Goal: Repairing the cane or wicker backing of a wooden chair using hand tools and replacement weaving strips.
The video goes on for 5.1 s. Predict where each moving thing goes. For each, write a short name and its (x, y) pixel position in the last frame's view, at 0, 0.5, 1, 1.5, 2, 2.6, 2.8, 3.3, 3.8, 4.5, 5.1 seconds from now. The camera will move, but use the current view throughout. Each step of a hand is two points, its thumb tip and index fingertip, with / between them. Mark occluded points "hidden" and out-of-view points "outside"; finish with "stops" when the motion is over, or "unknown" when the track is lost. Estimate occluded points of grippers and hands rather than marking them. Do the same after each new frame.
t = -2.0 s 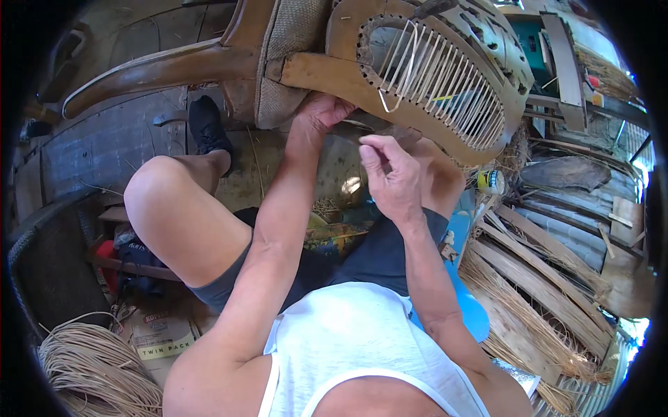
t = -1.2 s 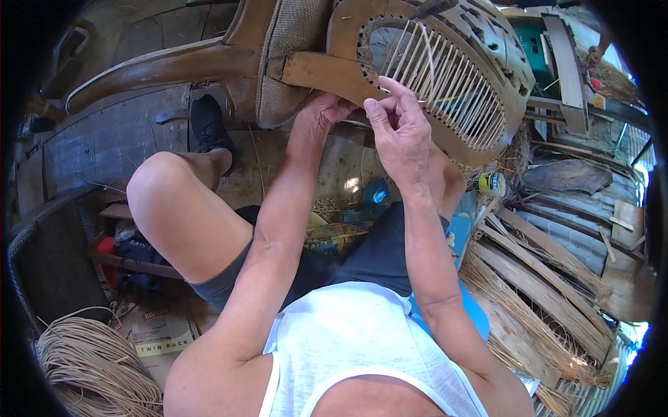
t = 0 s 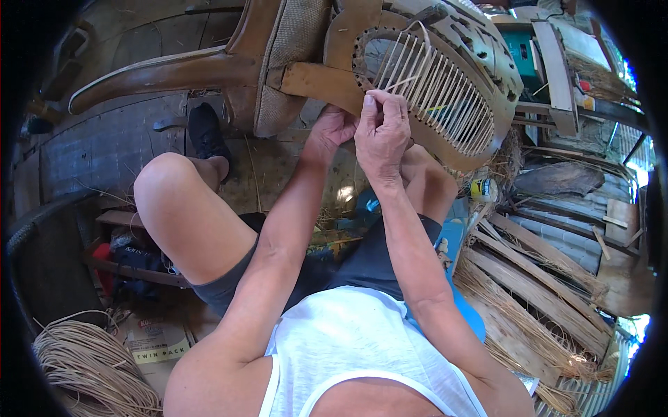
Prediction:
thin cane weaving strip: (423, 60) (396, 136) (389, 199) (366, 151) (381, 174) (369, 150) (364, 135) (424, 188) (389, 142) (316, 251) (340, 94)
left hand: (341, 85)/(359, 86) (339, 69)/(357, 68) (348, 81)/(359, 83) (349, 87)/(352, 88) (351, 82)/(359, 82) (339, 104)/(356, 86) (355, 113)/(363, 94) (375, 95)/(362, 84) (380, 94)/(365, 82) (352, 101)/(365, 95) (374, 56)/(366, 61)
right hand: (369, 98)/(373, 96) (434, 173)/(439, 169) (415, 275)/(418, 270) (362, 126)/(373, 110) (375, 103)/(385, 97) (387, 96)/(381, 80) (375, 106)/(370, 88) (384, 133)/(386, 118) (404, 201)/(413, 200) (348, 231)/(355, 231) (465, 46)/(475, 24)

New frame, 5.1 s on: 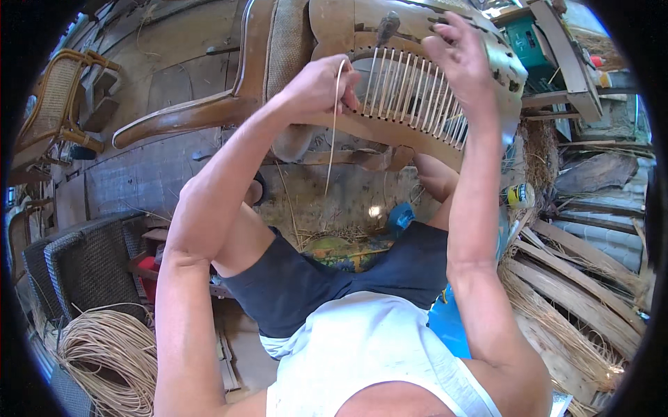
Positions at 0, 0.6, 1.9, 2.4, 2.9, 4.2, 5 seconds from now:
thin cane weaving strip: (335, 117) (319, 102) (354, 26) (382, 7) (390, 7) (387, 45) (394, 60)
left hand: (358, 76)/(353, 82) (363, 41)/(360, 50) outside/(360, 13) (367, 9)/(367, 35) (362, 4)/(376, 19) (339, 157)/(327, 151) (361, 88)/(355, 76)
right hand: (423, 45)/(437, 19) outside (393, 105)/(383, 75) (376, 20)/outside (407, 18)/(406, 11) (395, 16)/(395, 14) (374, 49)/(375, 47)

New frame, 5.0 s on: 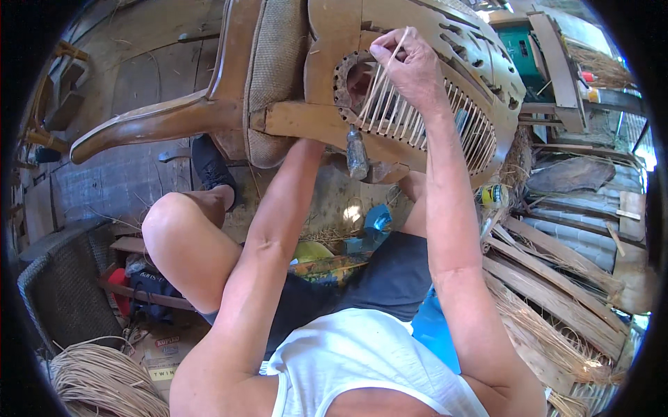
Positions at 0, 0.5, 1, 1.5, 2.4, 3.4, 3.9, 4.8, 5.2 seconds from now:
thin cane weaving strip: (390, 60) (352, 80) (351, 84) (354, 77) (360, 79) (314, 133) (354, 153) hidden hidden
awl with dark handle: (356, 152) (356, 152) (357, 153) (359, 154) (413, 40) (393, 36) stops
left hand: (347, 86)/(340, 72) (322, 131)/(316, 126) (331, 101)/(329, 96) (333, 105)/(331, 102) (339, 110)/(338, 109) (308, 161)/(305, 160) (371, 175)/(364, 171) (324, 153)/(318, 149) (308, 103)/(314, 100)
right hand: (376, 49)/(377, 46) (403, 112)/(407, 87) (358, 166)/(360, 131) (352, 143)/(347, 128) (382, 41)/(394, 33) (500, 194)/(501, 184) (439, 214)/(442, 206) (440, 191)/(446, 190) (440, 187)/(447, 189)

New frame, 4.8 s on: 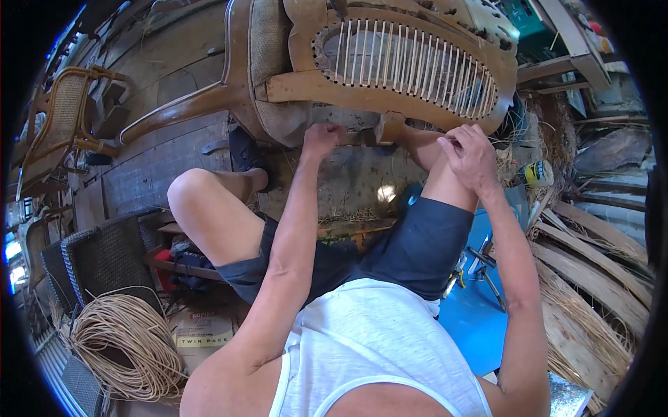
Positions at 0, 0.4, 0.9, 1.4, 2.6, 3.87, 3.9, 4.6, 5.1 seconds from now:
thin cane weaving strip: hidden hidden hidden hidden hidden (336, 79) (332, 78) (330, 94) (328, 105)
left hand: (342, 129)/(338, 127) (316, 86)/(322, 82) (316, 80)/(328, 78) (325, 85)/(333, 82) (324, 85)/(334, 83) (338, 83)/(348, 82) (335, 83)/(346, 82) (322, 78)/(337, 74) (318, 81)/(327, 73)
right hand: (445, 140)/(453, 140) (446, 138)/(455, 140) (446, 135)/(456, 138) (450, 136)/(459, 139) (452, 135)/(459, 139) (348, 102)/(355, 89) (343, 99)/(351, 86) (337, 40)/(339, 42) (521, 83)/(520, 83)

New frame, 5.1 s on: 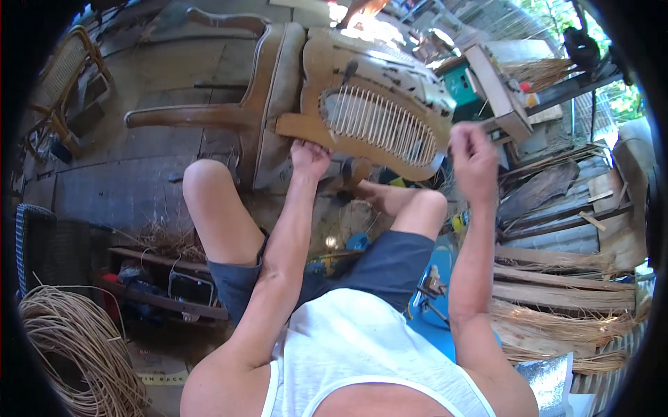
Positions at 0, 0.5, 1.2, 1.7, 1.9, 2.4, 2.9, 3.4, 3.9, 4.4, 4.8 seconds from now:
thin cane weaving strip: (332, 146) (320, 145) (314, 145) (314, 145) (314, 145) (315, 136) (307, 98) (316, 91) (331, 87) (332, 89) (333, 93)
awl with dark handle: (350, 71) (350, 71) (350, 71) (350, 71) (350, 71) (350, 71) (350, 71) (350, 71) (352, 69) (412, 63) (368, 126)
left hand: (307, 133)/(318, 127) (304, 155)/(313, 157) (395, 214)/(395, 202) (350, 247)/(351, 237) (336, 199)/(329, 199) (324, 135)/(326, 125) (319, 121)/(317, 125) (324, 113)/(321, 120) (334, 108)/(332, 116) (337, 103)/(333, 115) (338, 103)/(335, 112)
right hand: (461, 136)/(460, 137) (417, 197)/(423, 196) (404, 189)/(409, 193) (412, 198)/(416, 202) (417, 202)/(419, 207) (418, 203)/(420, 208) (415, 198)/(418, 202) (377, 139)/(386, 126) (343, 77)/(352, 74) (387, 65)/(391, 62) (350, 129)/(354, 128)

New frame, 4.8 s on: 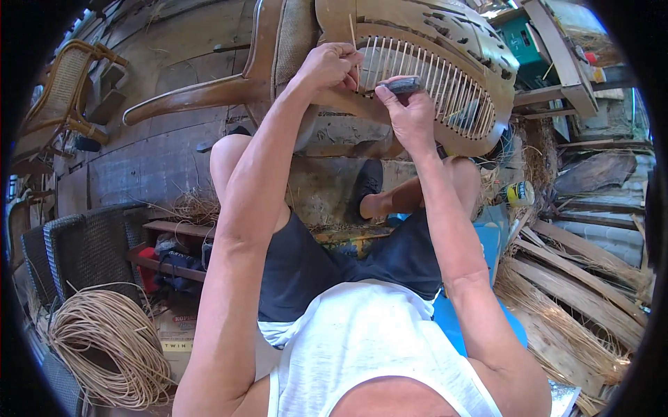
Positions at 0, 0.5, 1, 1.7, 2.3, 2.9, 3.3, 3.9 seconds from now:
thin cane weaving strip: (354, 44) (345, 60) (338, 75) (281, 58) (269, 73) (304, 87) (333, 63) (341, 53)
awl with dark handle: (401, 87) (379, 95) (354, 105) stops
blue plastic water scoop: hidden hidden hidden (430, 213) (403, 211) (467, 198) (538, 183) (416, 25)
left hand: (362, 56)/(360, 67) (348, 62)/(349, 70) (329, 47)/(333, 48) (263, 30)/(273, 35) (277, 40)/(273, 40) (298, 32)/(300, 39) outside outside/(366, 6)
right hand: (379, 89)/(385, 86) (351, 101)/(346, 100) (374, 133)/(395, 107) (468, 254)/(472, 252) (409, 208)/(411, 207) (427, 210)/(426, 203) (548, 174)/(542, 168) (414, 4)/(422, 9)

